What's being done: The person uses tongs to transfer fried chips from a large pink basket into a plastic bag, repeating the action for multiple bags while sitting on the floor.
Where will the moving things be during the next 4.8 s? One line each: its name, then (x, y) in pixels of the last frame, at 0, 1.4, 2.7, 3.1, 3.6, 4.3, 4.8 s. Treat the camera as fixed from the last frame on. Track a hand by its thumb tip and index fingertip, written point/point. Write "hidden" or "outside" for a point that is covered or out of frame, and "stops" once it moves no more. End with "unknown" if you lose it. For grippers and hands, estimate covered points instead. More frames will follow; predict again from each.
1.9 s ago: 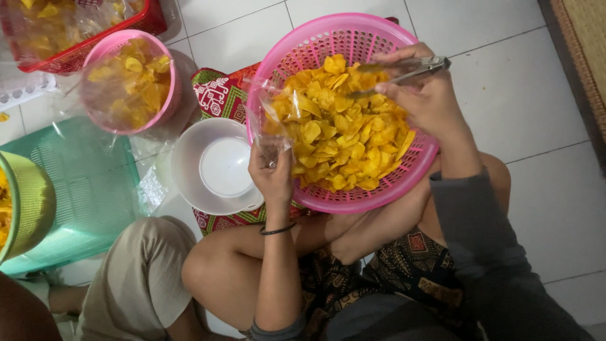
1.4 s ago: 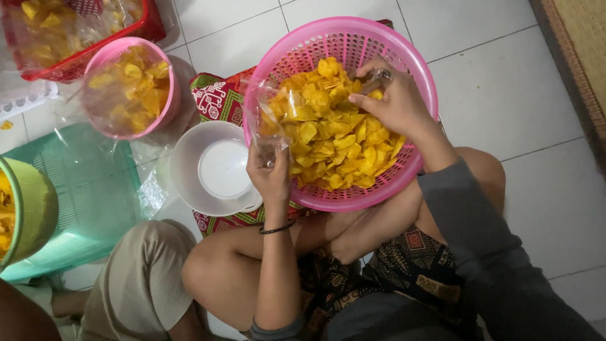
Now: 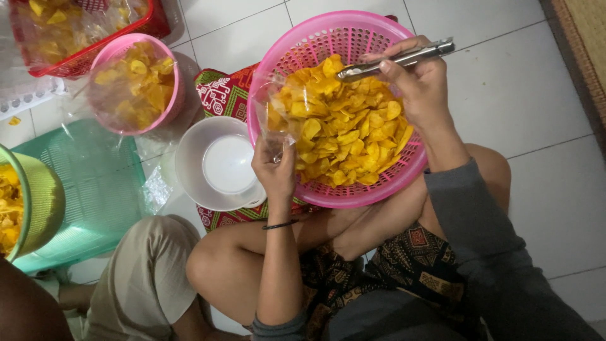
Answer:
metal tongs: (398, 60) (378, 98) (372, 109) (348, 135) (384, 87) (410, 64) (404, 81)
clear plastic bag: (279, 118) (320, 127) (248, 112) (248, 114) (254, 114) (267, 113) (277, 109)
left hand: (288, 139)/(287, 141) (317, 148)/(297, 133) (278, 135)/(260, 127) (280, 135)/(263, 136) (280, 134)/(266, 137) (283, 138)/(271, 134) (289, 142)/(279, 135)
right hand: (379, 62)/(386, 55) (358, 115)/(363, 92) (353, 129)/(349, 101) (338, 159)/(330, 125) (364, 107)/(366, 79) (389, 73)/(404, 54) (391, 93)/(397, 78)

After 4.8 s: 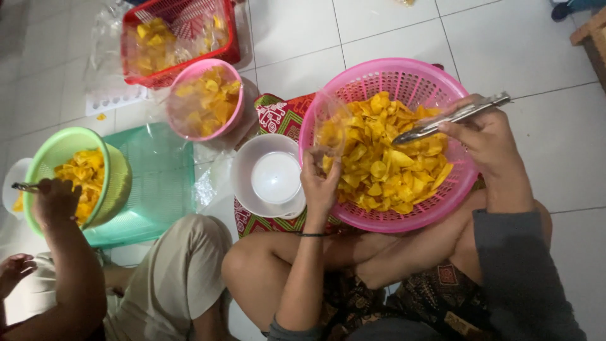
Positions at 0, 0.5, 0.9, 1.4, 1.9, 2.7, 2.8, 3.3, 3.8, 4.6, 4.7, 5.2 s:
metal tongs: (452, 117) (466, 124) (419, 142) (445, 118) (424, 130) (494, 93) (492, 98) (457, 120) (444, 125) (387, 164) (379, 170) (416, 141)
clear plastic bag: (329, 129) (327, 132) (327, 131) (328, 130) (326, 132) (359, 127) (359, 128) (359, 128) (309, 134) (311, 135) stops
left hand: (335, 159)/(328, 151) (334, 160)/(326, 152) (337, 158)/(326, 151) (336, 158)/(324, 152) (336, 159)/(325, 151) (349, 160)/(337, 151) (350, 161)/(337, 151) (351, 161)/(337, 149) (325, 157)/(309, 150) stops
right hand: (438, 126)/(445, 114) (458, 134)/(459, 118) (399, 160)/(402, 136) (418, 131)/(430, 109) (400, 147)/(408, 116) (511, 92)/(505, 92) (505, 95)/(504, 95) (451, 119)/(467, 112) (423, 143)/(441, 111) (370, 179)/(376, 139) (360, 188)/(364, 147) (399, 156)/(403, 123)

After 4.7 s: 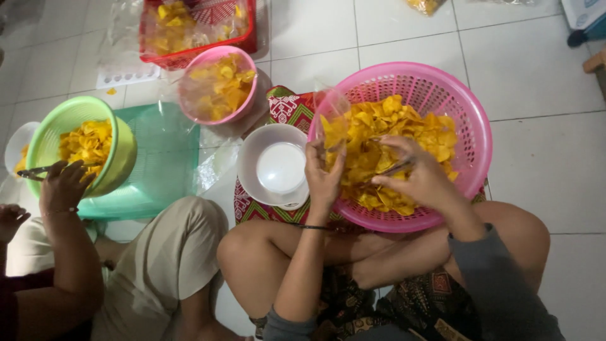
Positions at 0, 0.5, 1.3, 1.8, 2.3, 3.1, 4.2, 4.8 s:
metal tongs: (396, 165) (436, 139) (396, 165) (393, 172) (471, 122) (424, 143) (383, 179) (411, 155)
right hand: (375, 181)/(384, 141) (418, 153)/(426, 120) (383, 180)/(390, 160) (382, 189)/(379, 159) (444, 125)/(468, 101) (395, 149)/(408, 127) (358, 193)/(372, 150) (386, 163)/(406, 129)

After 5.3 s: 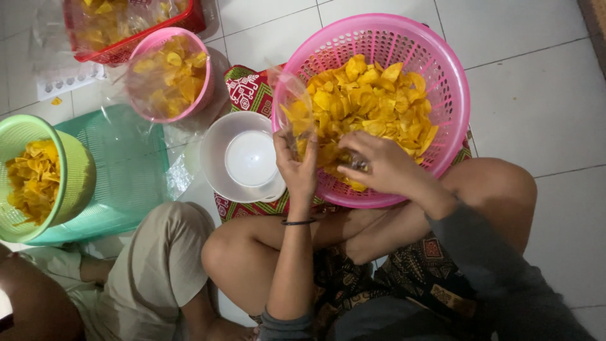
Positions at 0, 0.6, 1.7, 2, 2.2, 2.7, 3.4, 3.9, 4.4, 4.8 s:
metal tongs: (356, 159) (446, 78) (469, 86) (476, 80) (430, 94) (426, 106) (461, 80) (471, 76) (419, 120) (451, 114)
clear plastic bag: (294, 111) (301, 109) (334, 106) (320, 106) (302, 108) (304, 110) (346, 104) (344, 104) (343, 107) (353, 112)
left hand: (311, 136)/(295, 129) (314, 135)/(299, 129) (336, 138)/(314, 131) (324, 135)/(304, 128) (315, 136)/(297, 130) (315, 138)/(297, 129) (336, 141)/(319, 130) (337, 141)/(316, 129) (336, 142)/(315, 132) (345, 147)/(314, 120)
right hand: (344, 168)/(339, 147) (415, 85)/(433, 64) (448, 88)/(456, 75) (450, 86)/(463, 69) (400, 108)/(415, 81) (400, 117)/(404, 107) (454, 82)/(457, 74) (463, 84)/(464, 66) (388, 133)/(402, 107) (419, 118)/(431, 104)

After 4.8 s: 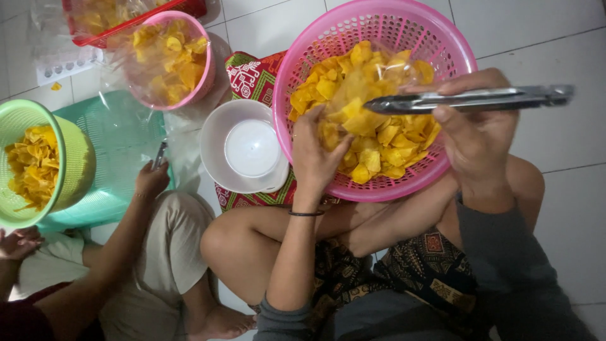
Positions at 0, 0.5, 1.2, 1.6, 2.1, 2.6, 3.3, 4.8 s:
metal tongs: (469, 99) (506, 108) (461, 129) (450, 126) (465, 91) (378, 142) (444, 90) (487, 80)
clear plastic bag: (362, 97) (397, 67) (352, 114) (348, 110) (295, 102) (273, 99) (281, 103) (319, 95)
left hand: (352, 135)/(321, 106) (359, 139)/(315, 97) (340, 141)/(310, 108) (334, 143)/(316, 113) (314, 127)/(290, 114) (313, 124)/(291, 114) (311, 126)/(287, 114) (326, 130)/(307, 126)
right hand: (433, 103)/(447, 89) (467, 99)/(495, 90) (426, 136)/(438, 120) (413, 130)/(428, 112) (427, 110)/(440, 79) (365, 164)/(365, 133) (411, 100)/(427, 81) (448, 80)/(460, 71)

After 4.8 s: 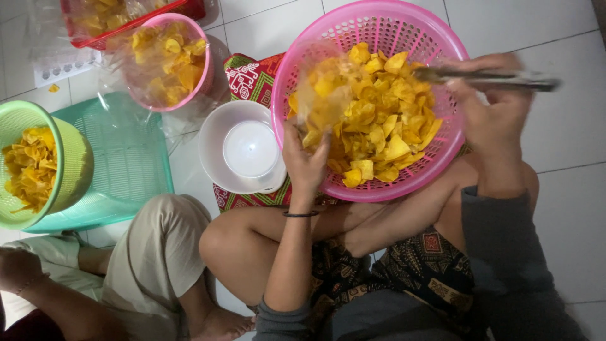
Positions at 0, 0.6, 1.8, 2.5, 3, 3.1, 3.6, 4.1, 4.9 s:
metal tongs: (488, 79) (508, 73) (448, 80) (457, 79) (443, 94) (446, 96) (506, 68) (509, 89) (487, 72)
clear plastic bag: (320, 95) (367, 101) (317, 95) (319, 96) (323, 96) (325, 97) (340, 97) (362, 104) (331, 94)
left hand: (328, 130)/(308, 126) (342, 140)/(325, 124) (326, 128)/(308, 122) (329, 131)/(313, 131) (329, 131)/(313, 128) (329, 130)/(313, 129) (334, 135)/(317, 130) (335, 145)/(319, 127) (329, 135)/(312, 131)
right hand: (449, 79)/(461, 70) (494, 80)/(507, 58) (415, 94)/(443, 58) (427, 97)/(453, 55) (413, 114)/(424, 78) (417, 115)/(425, 83) (500, 73)/(501, 59) (491, 95)/(530, 74) (457, 85)/(473, 63)

